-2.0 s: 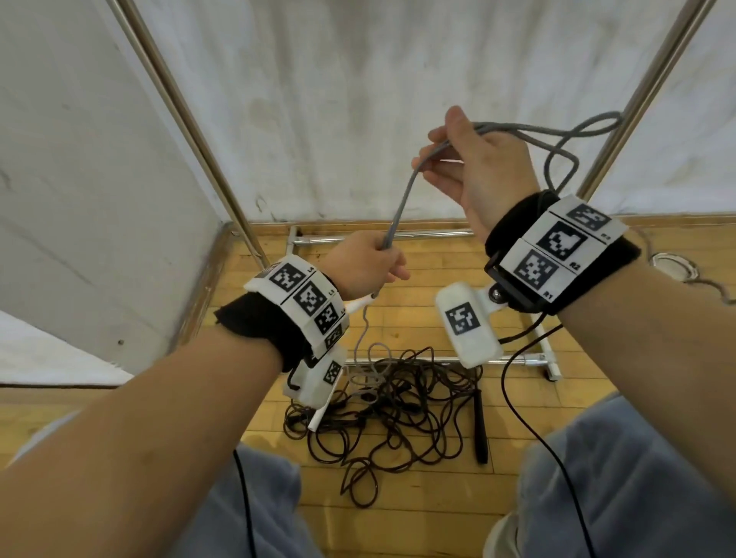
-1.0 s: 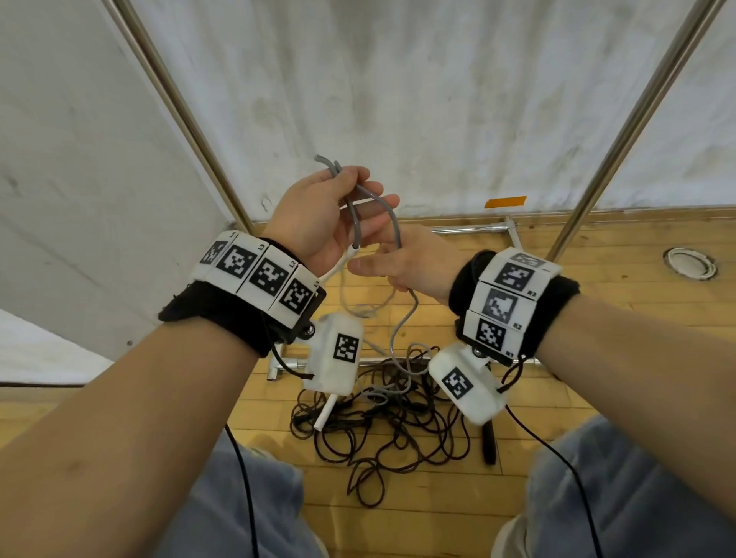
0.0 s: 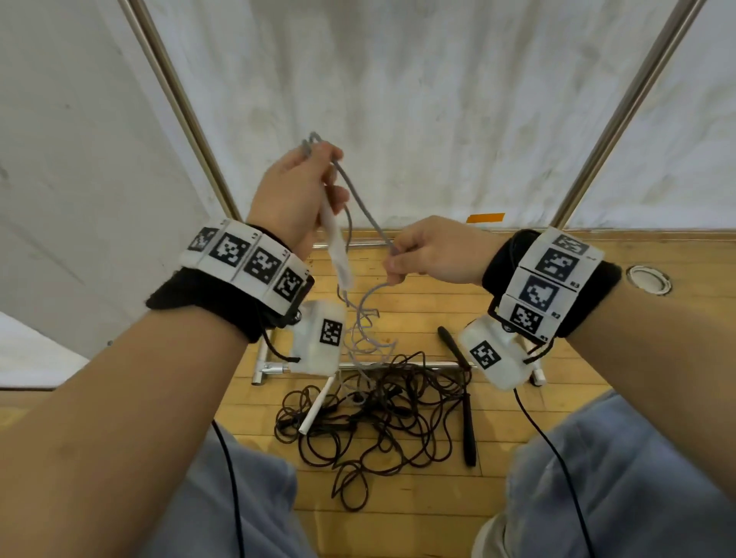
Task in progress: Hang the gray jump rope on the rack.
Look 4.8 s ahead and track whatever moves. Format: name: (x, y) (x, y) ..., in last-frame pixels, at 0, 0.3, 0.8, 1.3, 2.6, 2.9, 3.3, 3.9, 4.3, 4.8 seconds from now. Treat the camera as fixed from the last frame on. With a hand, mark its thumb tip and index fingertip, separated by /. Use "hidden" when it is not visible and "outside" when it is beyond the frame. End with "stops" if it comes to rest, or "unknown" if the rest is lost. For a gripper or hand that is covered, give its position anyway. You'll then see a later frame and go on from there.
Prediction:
gray jump rope with white handles: (345, 253) (334, 252) (385, 252) (412, 267) (333, 269) (369, 279) (406, 274) (384, 278) (372, 271) (386, 252)
left hand: (324, 146)/(341, 160) (327, 163)/(333, 168) (397, 225)/(374, 225) (397, 296)/(389, 310) (282, 146)/(305, 168) (342, 232)/(350, 211) (425, 264)/(430, 256) (388, 209)/(397, 232) (363, 175)/(378, 197) (390, 257)/(394, 248)
right hand: (384, 261)/(390, 279) (387, 242)/(394, 268) (433, 157)/(426, 172) (499, 117)/(491, 122) (382, 328)/(386, 345) (414, 191)/(407, 214) (447, 168)/(440, 178) (406, 202)/(405, 212) (374, 252)/(379, 268) (438, 184)/(426, 186)

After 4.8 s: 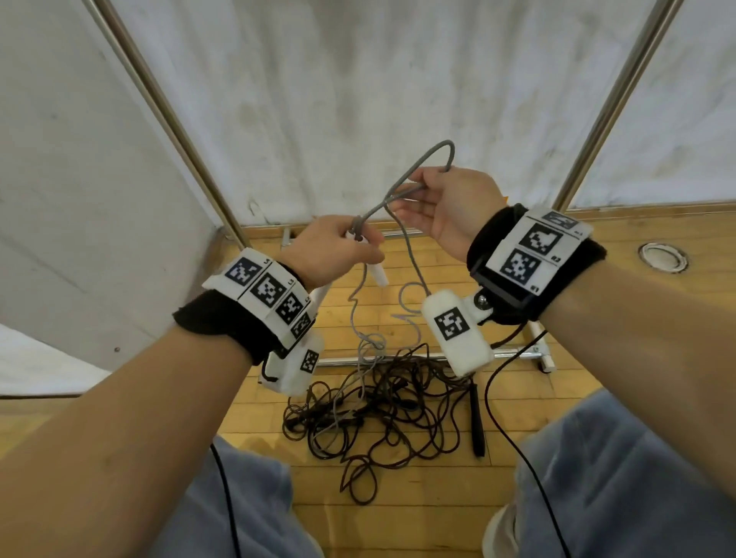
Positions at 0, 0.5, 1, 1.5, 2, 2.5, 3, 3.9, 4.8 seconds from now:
gray jump rope with white handles: (374, 247) (360, 252) (351, 271) (354, 248) (354, 217) (375, 188) (357, 137) (321, 126) (309, 201)
left hand: (379, 252)/(383, 243) (346, 226)/(359, 212) (365, 241)/(379, 249) (368, 237)/(366, 245) (361, 225)/(352, 235) (356, 216)/(350, 198) (359, 174)/(357, 192) (335, 140)/(350, 154) (305, 216)/(292, 221)
right hand: (423, 173)/(411, 175) (400, 232)/(405, 257) (364, 266)/(364, 195) (383, 198)/(381, 216) (361, 175)/(388, 228) (424, 129)/(430, 178) (412, 142)/(397, 182) (365, 200)/(368, 239) (370, 232)/(395, 246)

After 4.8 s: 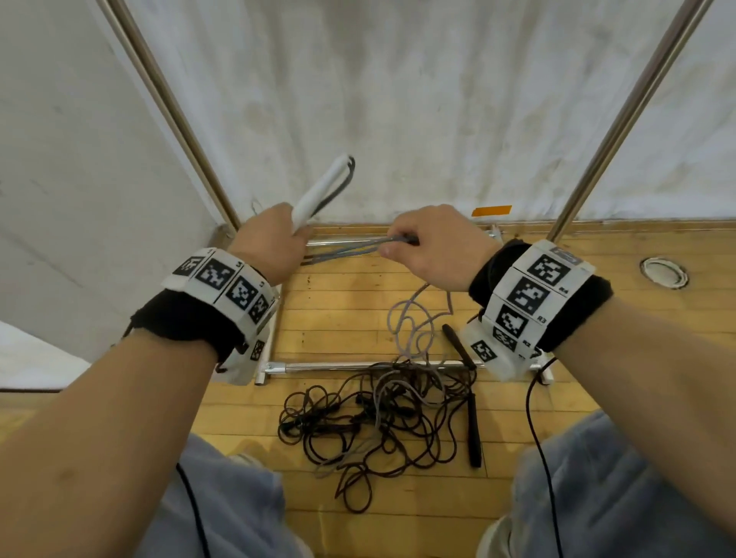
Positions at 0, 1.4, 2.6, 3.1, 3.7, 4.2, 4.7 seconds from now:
gray jump rope with white handles: (316, 207) (365, 171) (375, 224) (340, 224) (409, 250) (367, 182) (376, 172)
left hand: (311, 222)/(298, 226) (350, 227)/(361, 216) (357, 259)/(347, 244) (316, 247)/(304, 233) (375, 278)/(367, 275) (346, 223)/(330, 208) (371, 205)/(355, 198)
right hand: (377, 242)/(402, 257) (389, 202)/(407, 238) (373, 237)/(374, 268) (366, 233)/(383, 266) (414, 198)/(459, 220) (357, 224)/(393, 269) (373, 245)/(385, 269)

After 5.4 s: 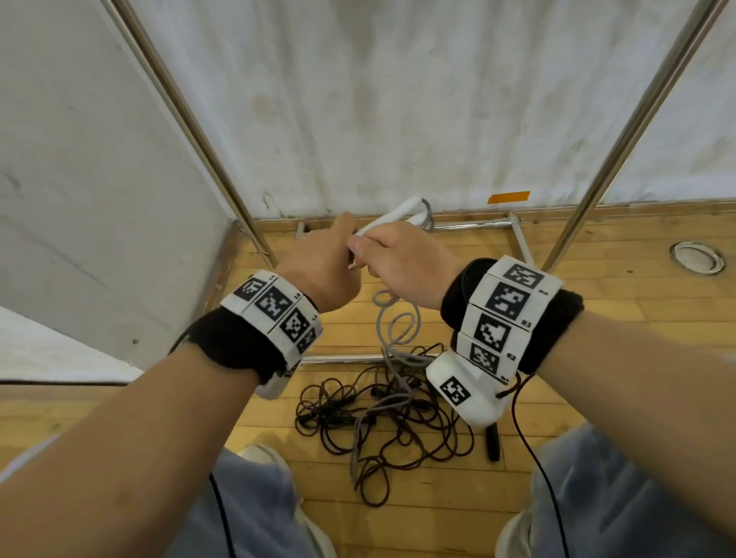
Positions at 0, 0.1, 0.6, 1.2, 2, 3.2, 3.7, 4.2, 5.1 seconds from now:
gray jump rope with white handles: (385, 221) (382, 219) (389, 256) (425, 229) (403, 134) (332, 170) (397, 246) (421, 260) (438, 243)
left hand: (353, 251)/(349, 242) (357, 245)/(347, 237) (354, 269)/(355, 262) (401, 265)/(388, 246) (401, 159)/(377, 159) (330, 184)/(312, 167) (388, 260)/(377, 240) (415, 274)/(401, 261) (414, 261)/(403, 257)
right hand: (349, 237)/(366, 270) (350, 245)/(370, 264) (387, 226)/(400, 236) (421, 191)/(434, 211) (397, 221)/(400, 232) (364, 232)/(376, 266) (409, 209)/(416, 233) (417, 189)/(445, 214) (430, 210)/(474, 220)

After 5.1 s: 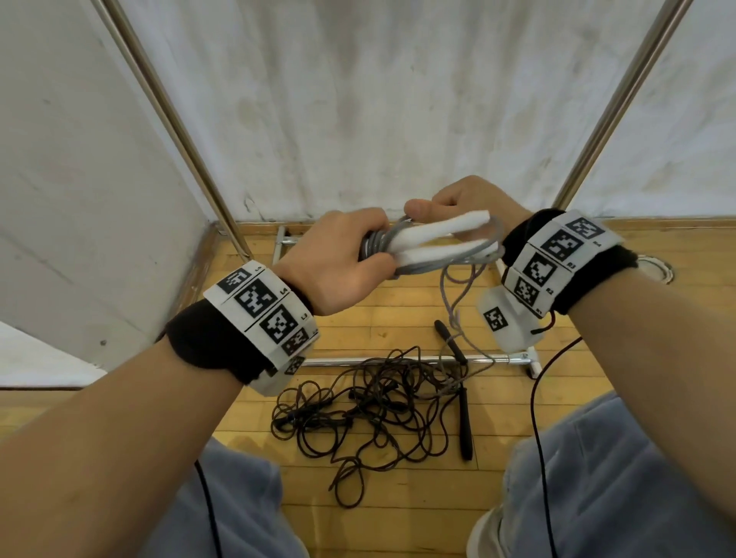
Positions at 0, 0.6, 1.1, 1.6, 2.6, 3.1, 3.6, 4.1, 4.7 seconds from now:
gray jump rope with white handles: (416, 244) (359, 166) (374, 173) (325, 177) (407, 267) (386, 197) (366, 172) (353, 168) (300, 177)
left hand: (393, 259)/(383, 256) (346, 164)/(334, 168) (373, 173)/(353, 176) (322, 187)/(302, 170) (405, 274)/(390, 266) (382, 201)/(376, 209) (368, 176)/(368, 175) (354, 168)/(350, 162) (302, 170)/(293, 169)
right hand: (409, 213)/(449, 224) (362, 227)/(368, 245) (344, 241)/(360, 272) (353, 227)/(386, 258) (397, 211)/(442, 223) (382, 201)/(410, 244) (370, 229)/(373, 228) (360, 226)/(367, 263) (376, 216)/(409, 248)

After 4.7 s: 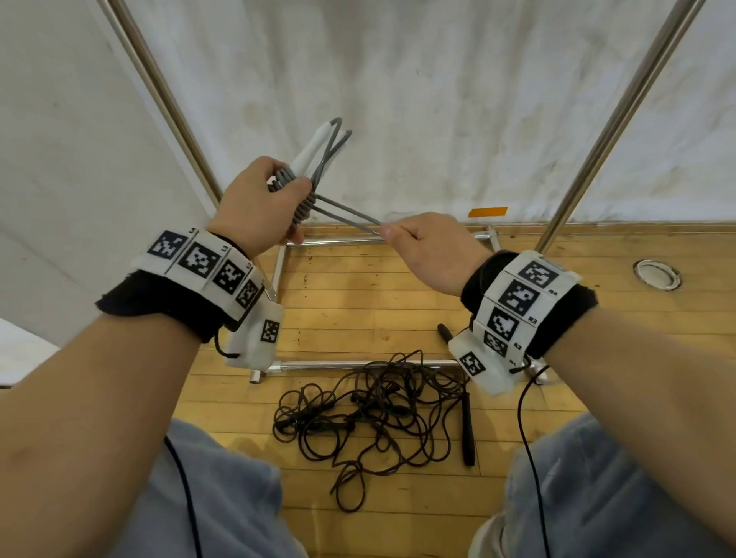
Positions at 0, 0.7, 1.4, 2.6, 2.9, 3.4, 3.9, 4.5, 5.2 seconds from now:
gray jump rope with white handles: (304, 182) (348, 243) (408, 266) (310, 178) (323, 198) (377, 276) (398, 269) (361, 195) (337, 190)
left hand: (306, 174)/(297, 174) (346, 256)/(332, 239) (417, 278)/(398, 272) (315, 165)/(316, 163) (329, 197)/(317, 192) (382, 290)/(380, 270) (417, 278)/(379, 285) (378, 191)/(361, 212) (355, 189)/(330, 179)
right hand: (379, 221)/(412, 253) (356, 247)/(390, 275) (402, 200)/(429, 235) (384, 220)/(393, 254) (367, 234)/(408, 265) (376, 230)/(405, 252) (381, 209)/(411, 232) (382, 207)/(385, 248) (369, 231)/(362, 250)

